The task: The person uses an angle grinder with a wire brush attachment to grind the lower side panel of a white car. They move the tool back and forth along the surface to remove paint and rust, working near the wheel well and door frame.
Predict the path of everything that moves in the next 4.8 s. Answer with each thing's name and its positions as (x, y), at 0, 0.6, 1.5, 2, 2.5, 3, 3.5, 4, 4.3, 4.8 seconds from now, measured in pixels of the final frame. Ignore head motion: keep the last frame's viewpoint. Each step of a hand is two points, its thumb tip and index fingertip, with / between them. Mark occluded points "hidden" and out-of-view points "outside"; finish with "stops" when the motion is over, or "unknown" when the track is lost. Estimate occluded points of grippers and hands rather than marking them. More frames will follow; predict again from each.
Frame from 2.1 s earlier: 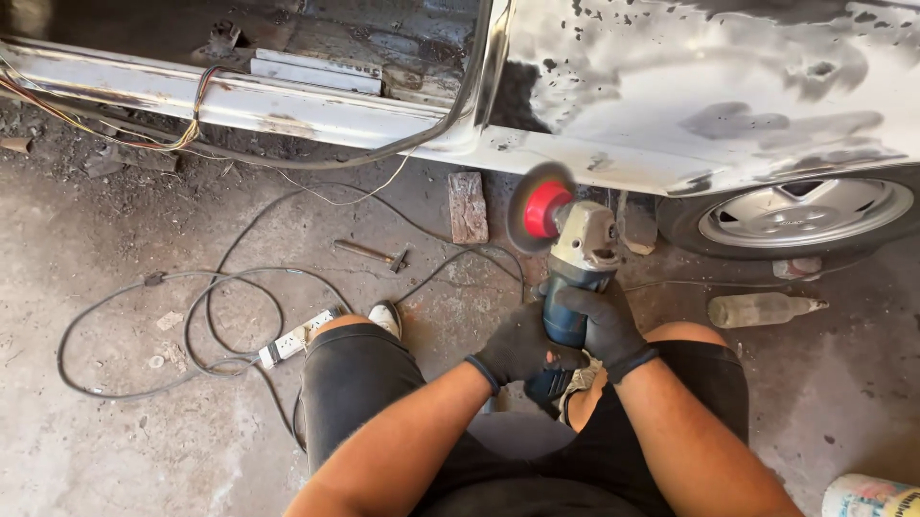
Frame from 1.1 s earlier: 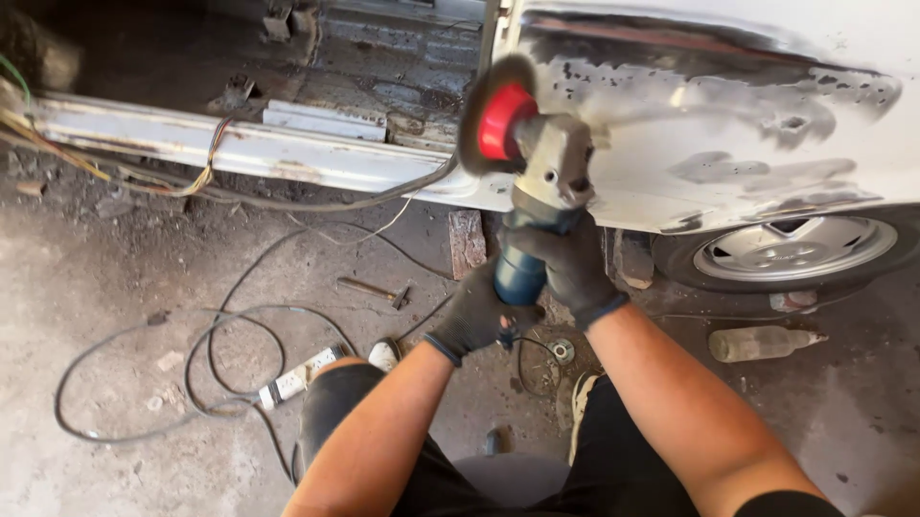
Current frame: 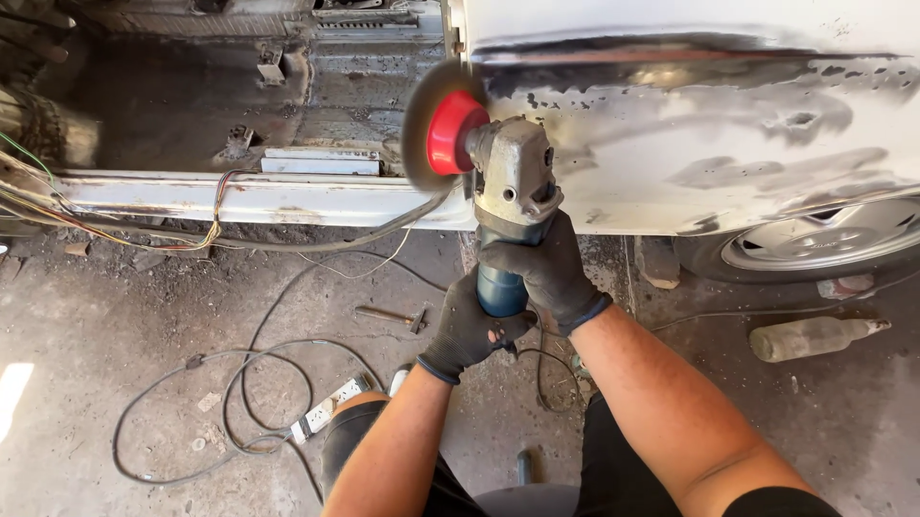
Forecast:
blue and silver angle grinder with red disc attachment: (507, 194) (510, 195) (504, 196) (505, 195) (495, 200) (507, 198) (498, 200) (512, 190) (503, 162) (553, 159)
left hand: (535, 322)/(513, 277) (538, 326)/(518, 281) (539, 321)/(515, 288) (538, 318)/(515, 287) (532, 317)/(511, 287) (537, 313)/(517, 284) (531, 314)/(512, 286) (536, 303)/(519, 277) (524, 292)/(507, 266) (550, 294)/(531, 248)
right hand: (479, 252)/(487, 208) (478, 256)/(489, 209) (477, 258)/(483, 216) (477, 257)/(486, 212) (472, 262)/(479, 224) (483, 257)/(490, 215) (473, 263)/(480, 221) (487, 252)/(496, 209) (475, 234)/(487, 182) (504, 226)/(519, 182)

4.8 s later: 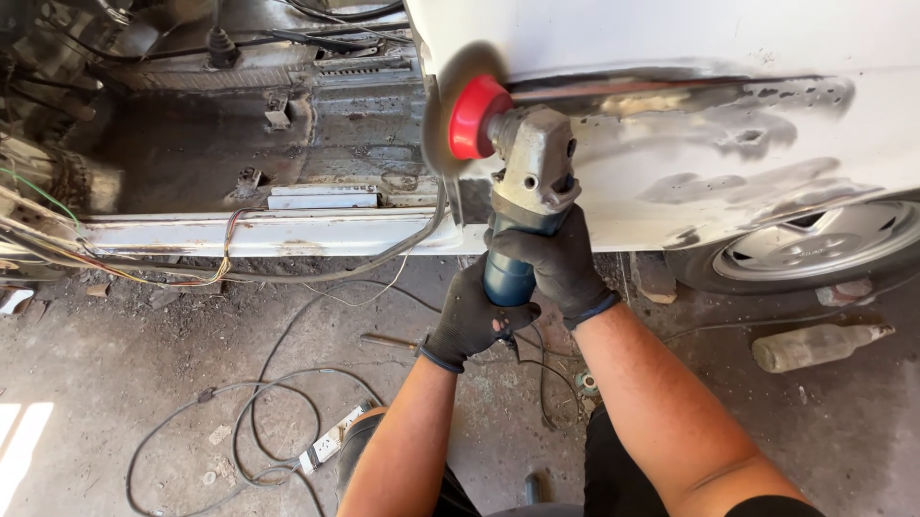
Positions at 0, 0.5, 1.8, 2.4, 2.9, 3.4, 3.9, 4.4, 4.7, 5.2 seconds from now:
blue and silver angle grinder with red disc attachment: (526, 184) (489, 188) (498, 188) (491, 267) (495, 248) (492, 239) (492, 237) (483, 234) (487, 239) (494, 233)
left hand: (535, 310)/(515, 268) (519, 314)/(499, 275) (528, 310)/(510, 271) (526, 356)/(502, 329) (525, 334)/(503, 308) (519, 327)/(498, 303) (520, 329)/(500, 303) (522, 331)/(504, 303) (520, 335)/(501, 308) (525, 331)/(507, 301)
right hand: (481, 246)/(493, 206) (463, 248)/(471, 203) (472, 248)/(482, 206) (466, 323)/(466, 274) (473, 296)/(475, 256) (475, 287)/(479, 248) (477, 284)/(478, 246) (467, 283)/(470, 247) (466, 287)/(469, 249) (474, 281)/(480, 235)

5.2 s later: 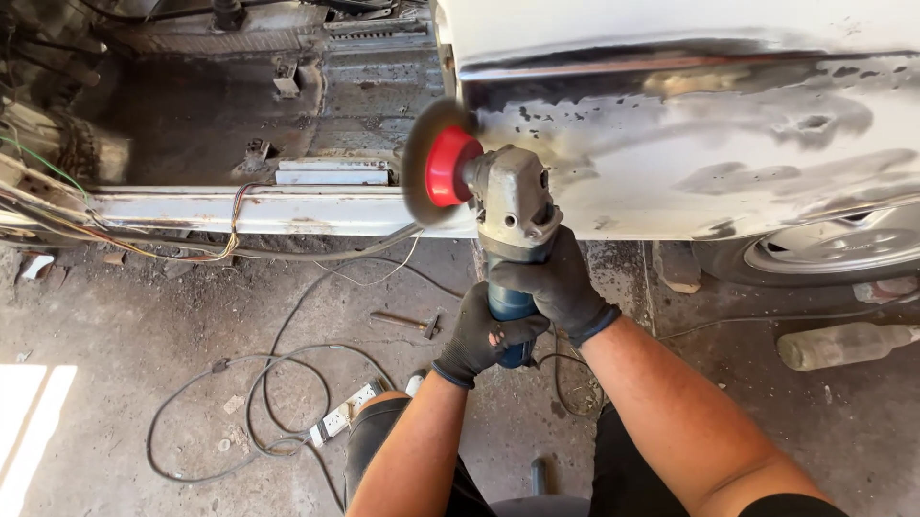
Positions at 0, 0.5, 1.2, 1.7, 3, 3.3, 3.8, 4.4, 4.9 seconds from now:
blue and silver angle grinder with red disc attachment: (512, 220) (519, 221) (517, 222) (529, 226) (516, 230) (522, 234) (512, 226) (517, 235) (514, 234)
left hand: (540, 322)/(522, 289) (543, 322)/(527, 289) (548, 325)/(533, 291) (551, 330)/(538, 295) (549, 336)/(539, 300) (551, 340)/(541, 303) (547, 335)/(538, 298) (552, 342)/(545, 304) (551, 346)/(546, 308)

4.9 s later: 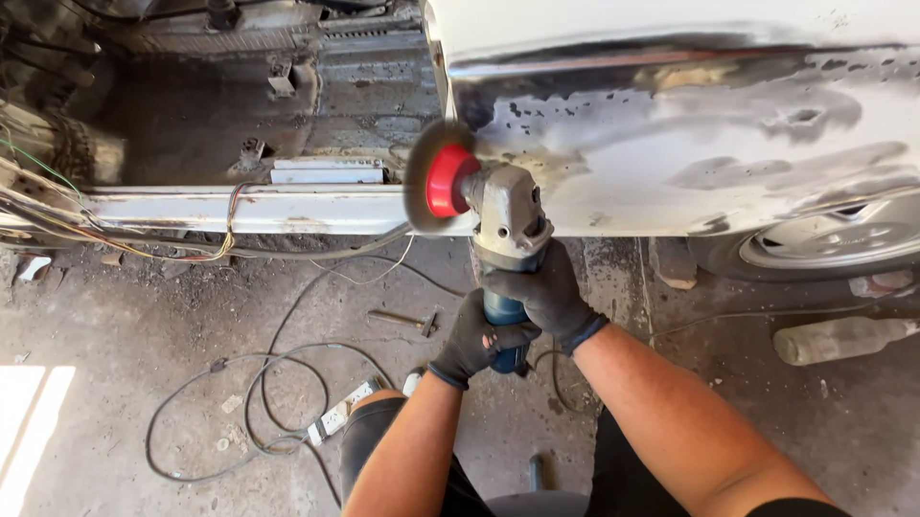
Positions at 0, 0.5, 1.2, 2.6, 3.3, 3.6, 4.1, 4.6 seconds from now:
blue and silver angle grinder with red disc attachment: (505, 231) (502, 232) (492, 228) (500, 235) (522, 235) stops
left hand: (544, 342)/(538, 305) (543, 343)/(538, 306) (543, 352)/(539, 315) (546, 360)/(545, 325) (555, 363)/(556, 328) (559, 363)/(561, 329) stops
right hand: (486, 275)/(488, 235) (483, 280)/(486, 238) (474, 279)/(479, 246) (481, 284)/(485, 245) (502, 285)/(508, 241) stops

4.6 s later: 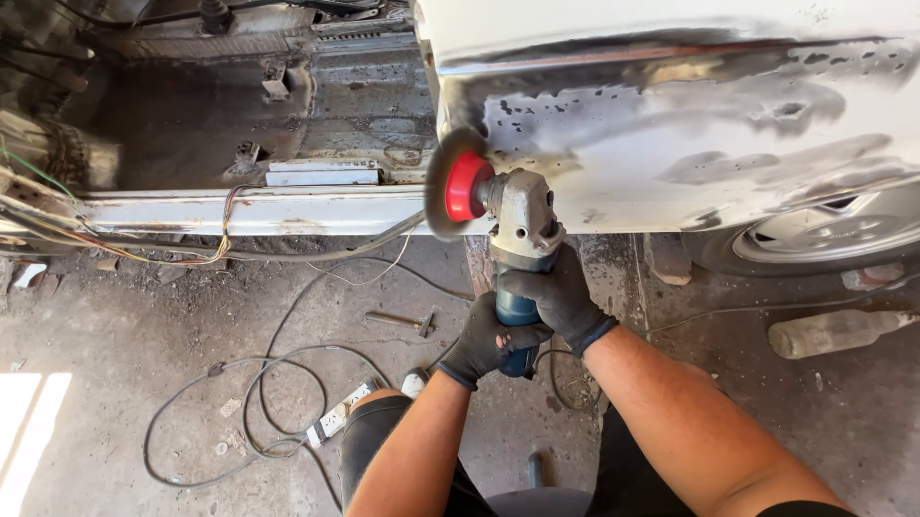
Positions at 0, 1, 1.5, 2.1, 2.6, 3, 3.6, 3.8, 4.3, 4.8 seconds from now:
blue and silver angle grinder with red disc attachment: (519, 234) (525, 228) (526, 277) (532, 274) (532, 300) (506, 299) (504, 264) (497, 263) (488, 259) (496, 260)
left hand: (555, 366)/(558, 334) (545, 341)/(535, 311) (546, 409)/(508, 291) (542, 402)/(536, 339) (563, 428)/(553, 366) (533, 428)/(526, 370) (541, 365)/(519, 345) (524, 360)/(516, 333) (526, 360)/(507, 331) (530, 370)/(512, 339)
right hand: (500, 280)/(505, 240) (510, 274)/(507, 245) (523, 311)/(511, 291) (548, 351)/(547, 330) (519, 343)/(513, 297) (523, 352)/(535, 343) (477, 316)/(483, 277) (475, 315)/(481, 279) (468, 313)/(475, 276) (477, 311)/(481, 272)

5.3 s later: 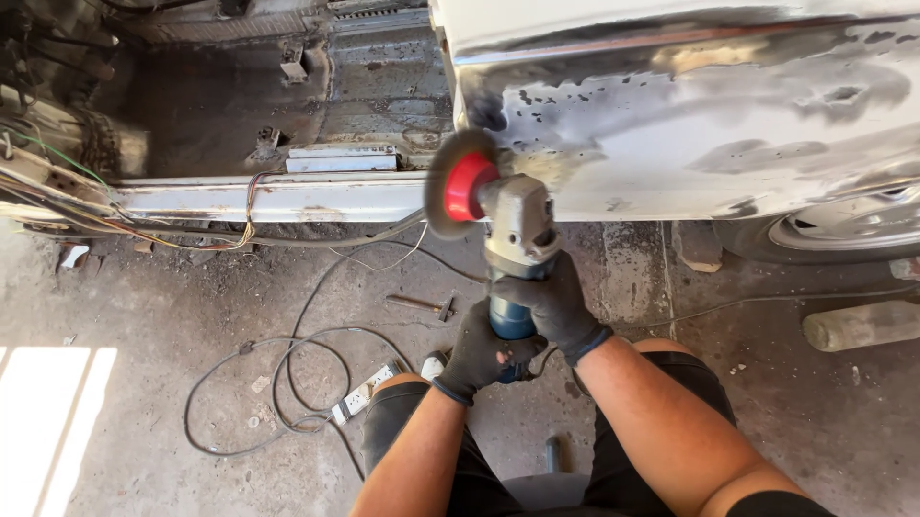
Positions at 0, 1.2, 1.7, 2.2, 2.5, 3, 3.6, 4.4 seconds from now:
blue and silver angle grinder with red disc attachment: (515, 238) (535, 243) (535, 239) (519, 241) (524, 237) (528, 247) (516, 240) (520, 247)
left hand: (549, 355)/(534, 325) (548, 332)/(534, 312) (557, 340)/(537, 312) (545, 347)/(533, 332) (558, 337)/(538, 313) (560, 340)/(534, 306) (555, 340)/(535, 304) (556, 345)/(533, 316)
right hand: (494, 289)/(498, 251) (513, 292)/(517, 249) (510, 290)/(519, 246) (504, 290)/(509, 252) (507, 289)/(513, 250) (508, 296)/(514, 260) (499, 294)/(506, 254) (501, 292)/(505, 257)

